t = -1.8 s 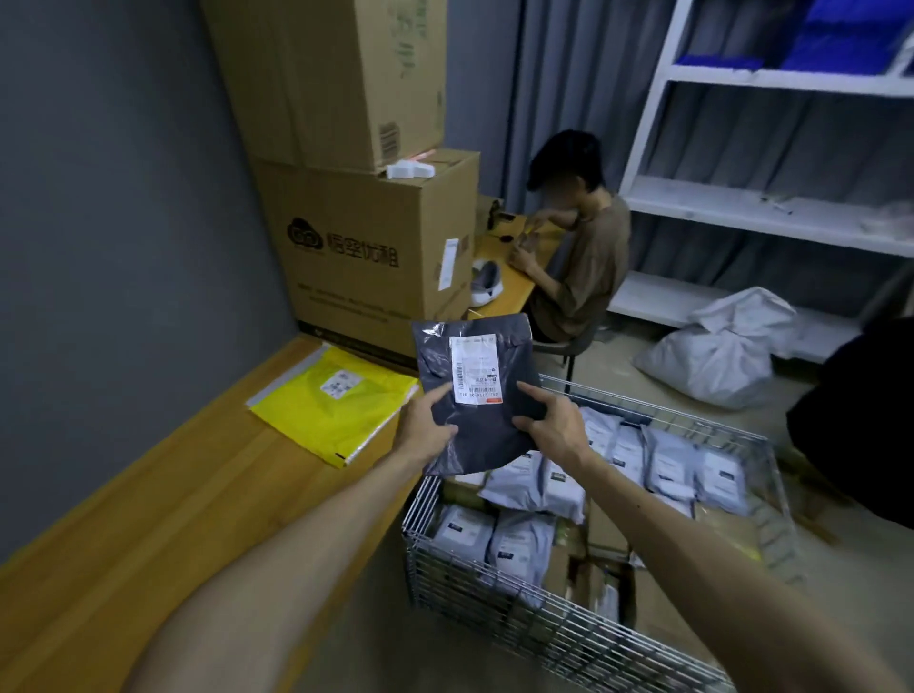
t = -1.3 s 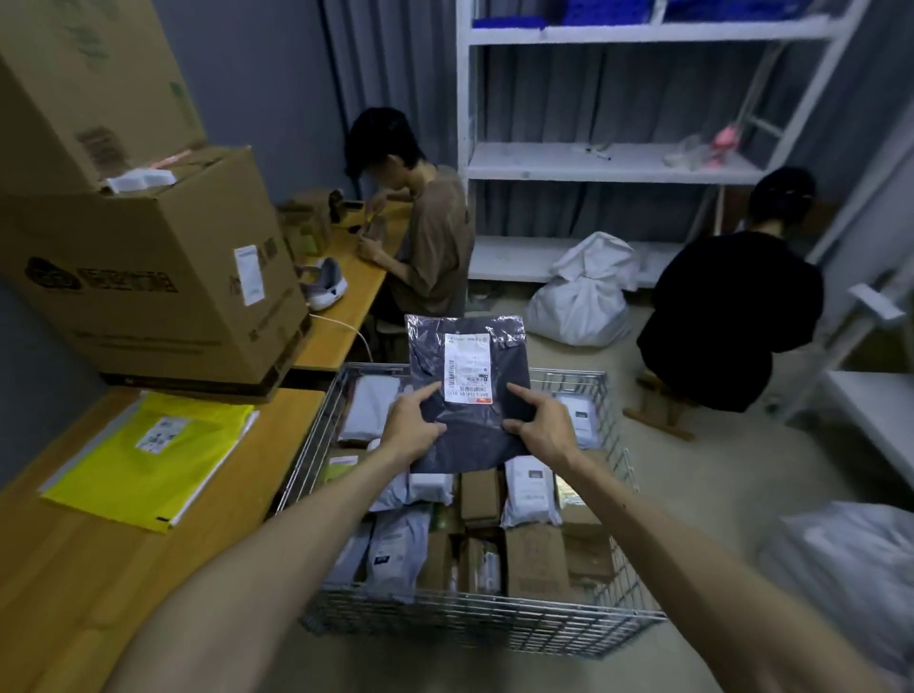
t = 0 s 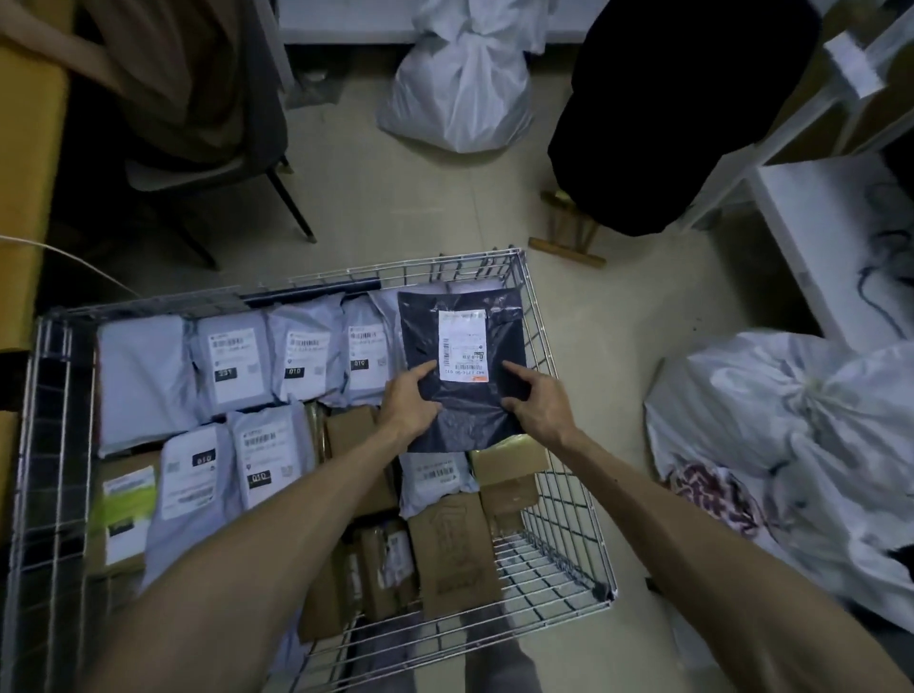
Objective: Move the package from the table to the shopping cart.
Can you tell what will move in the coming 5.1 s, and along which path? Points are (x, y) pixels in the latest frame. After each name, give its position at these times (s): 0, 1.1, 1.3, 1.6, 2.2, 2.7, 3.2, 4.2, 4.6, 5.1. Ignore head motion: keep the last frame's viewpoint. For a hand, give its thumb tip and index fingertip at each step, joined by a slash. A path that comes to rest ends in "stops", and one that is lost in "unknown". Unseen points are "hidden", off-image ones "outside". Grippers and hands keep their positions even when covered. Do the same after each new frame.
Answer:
dark gray plastic mailer: (463, 369) (461, 356) (462, 354) (461, 360) (465, 389) (465, 389) hidden hidden hidden hidden
left hand: (439, 405)/(432, 360) (443, 399)/(433, 372) (441, 410)/(440, 392) (427, 418)/(416, 389) (240, 585)/(167, 510) outside unknown
right hand: (502, 406)/(504, 363) (499, 365)/(512, 353) (500, 390)/(506, 366) (482, 418)/(494, 367) (402, 470)/(400, 364) outside unknown

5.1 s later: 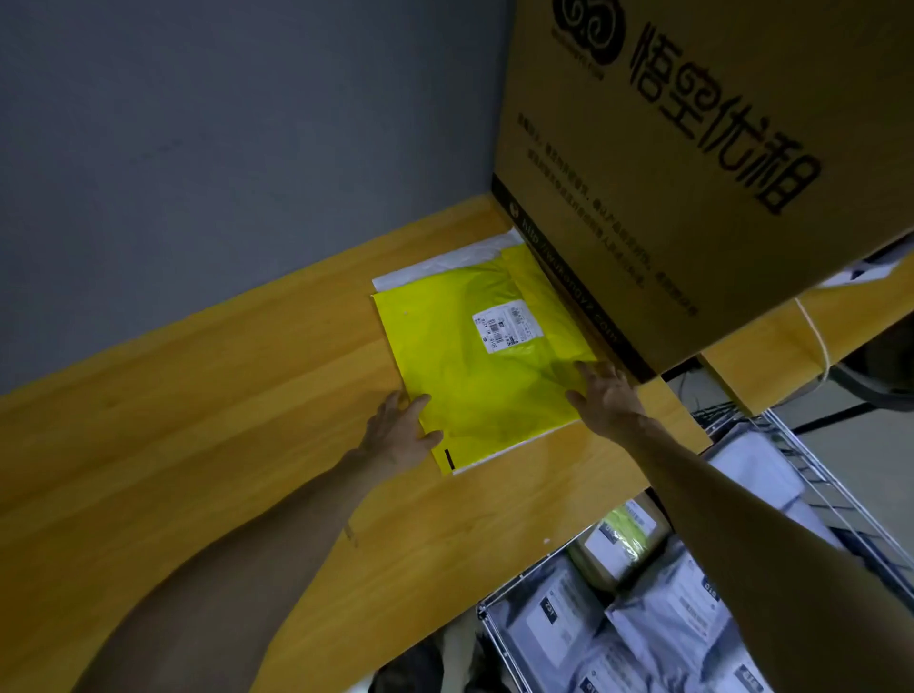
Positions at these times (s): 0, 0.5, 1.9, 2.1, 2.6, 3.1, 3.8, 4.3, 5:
yellow plastic mailer: (483, 354) (477, 367) (434, 348) (416, 335) (295, 206) (155, 39) outside outside outside
left hand: (440, 430)/(425, 393) (443, 418)/(432, 388) (386, 418)/(365, 352) (368, 420)/(342, 339) (168, 347)/(96, 207) outside outside unknown
right hand: (570, 393)/(580, 360) (576, 419)/(579, 376) (516, 421)/(526, 350) (512, 420)/(523, 333) (424, 323)/(446, 181) (239, 246)/outside outside unknown

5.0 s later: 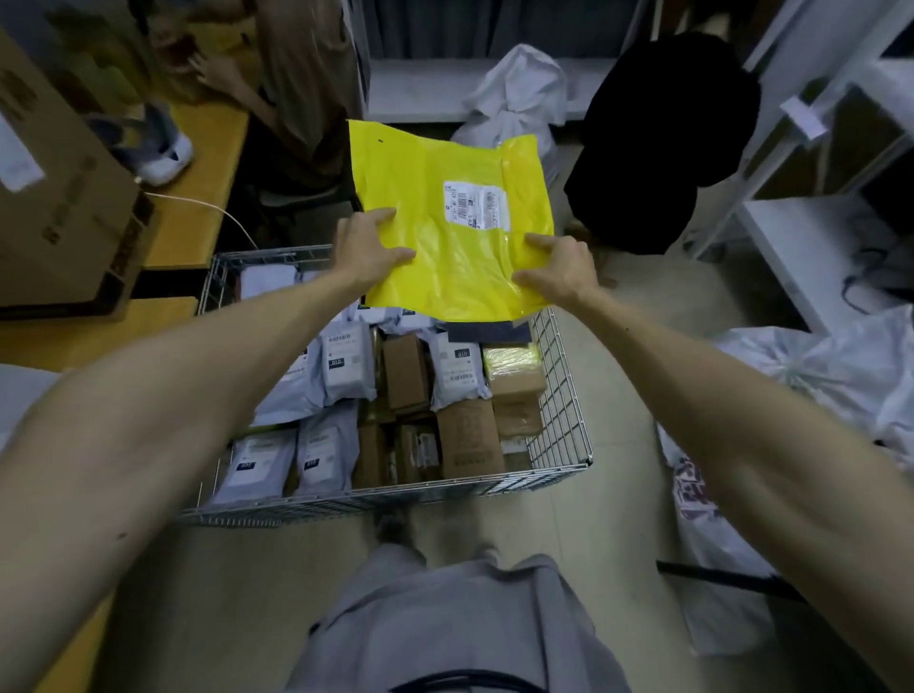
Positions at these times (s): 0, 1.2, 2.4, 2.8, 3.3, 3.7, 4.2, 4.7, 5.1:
yellow plastic mailer: (451, 226) (408, 326) (399, 318) (396, 337) stops
left hand: (415, 252)/(386, 210) (370, 326)/(353, 306) (350, 312)/(332, 287) (295, 290)/(266, 259) (83, 342)/(21, 309) outside outside outside outside
right hand: (513, 277)/(531, 235) (428, 334)/(441, 313) (425, 321)/(439, 300) (387, 295)/(395, 263) (231, 291)/(234, 242) outside outside outside outside

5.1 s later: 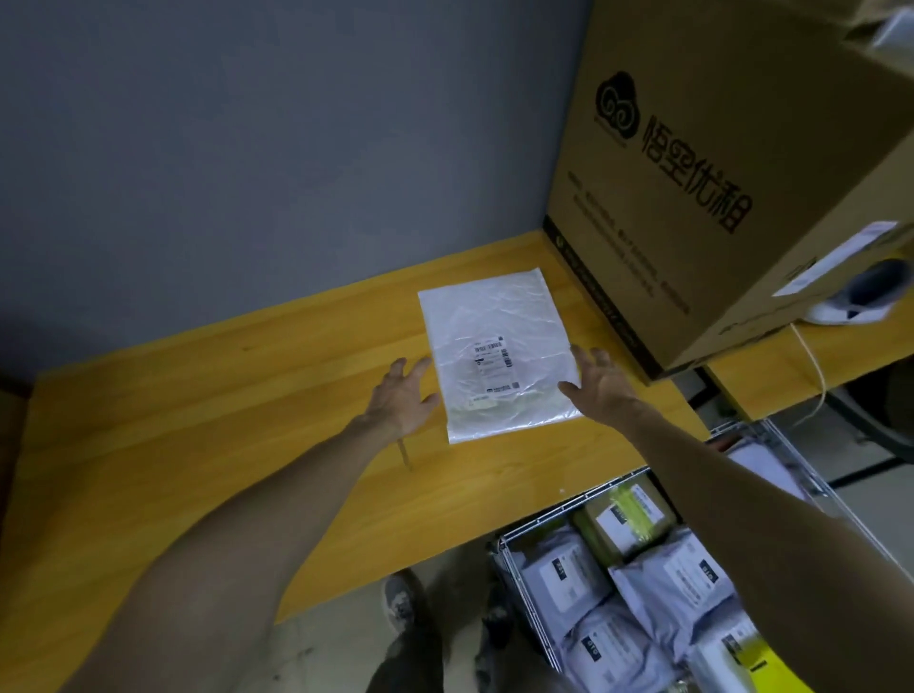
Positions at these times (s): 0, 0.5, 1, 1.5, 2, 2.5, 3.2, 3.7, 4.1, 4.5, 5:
white bubble mailer: (498, 354) (498, 354) (482, 366) (478, 386) (475, 353) (462, 259) (440, 187) (531, 249) (750, 387) outside outside
left hand: (438, 392)/(426, 355) (455, 410)/(447, 380) (449, 406)/(441, 381) (453, 427)/(446, 400) (448, 396)/(441, 364) (434, 319)/(416, 274) (381, 266)/(371, 201) (446, 334)/(455, 263) (625, 455)/(653, 373) outside outside
right hand: (561, 382)/(578, 342) (554, 402)/(571, 377) (516, 405)/(534, 375) (513, 426)/(516, 406) (515, 397)/(522, 374) (511, 316)/(522, 281) (492, 267)/(517, 214) (567, 352)/(608, 299) (776, 561)/(849, 511) outside outside

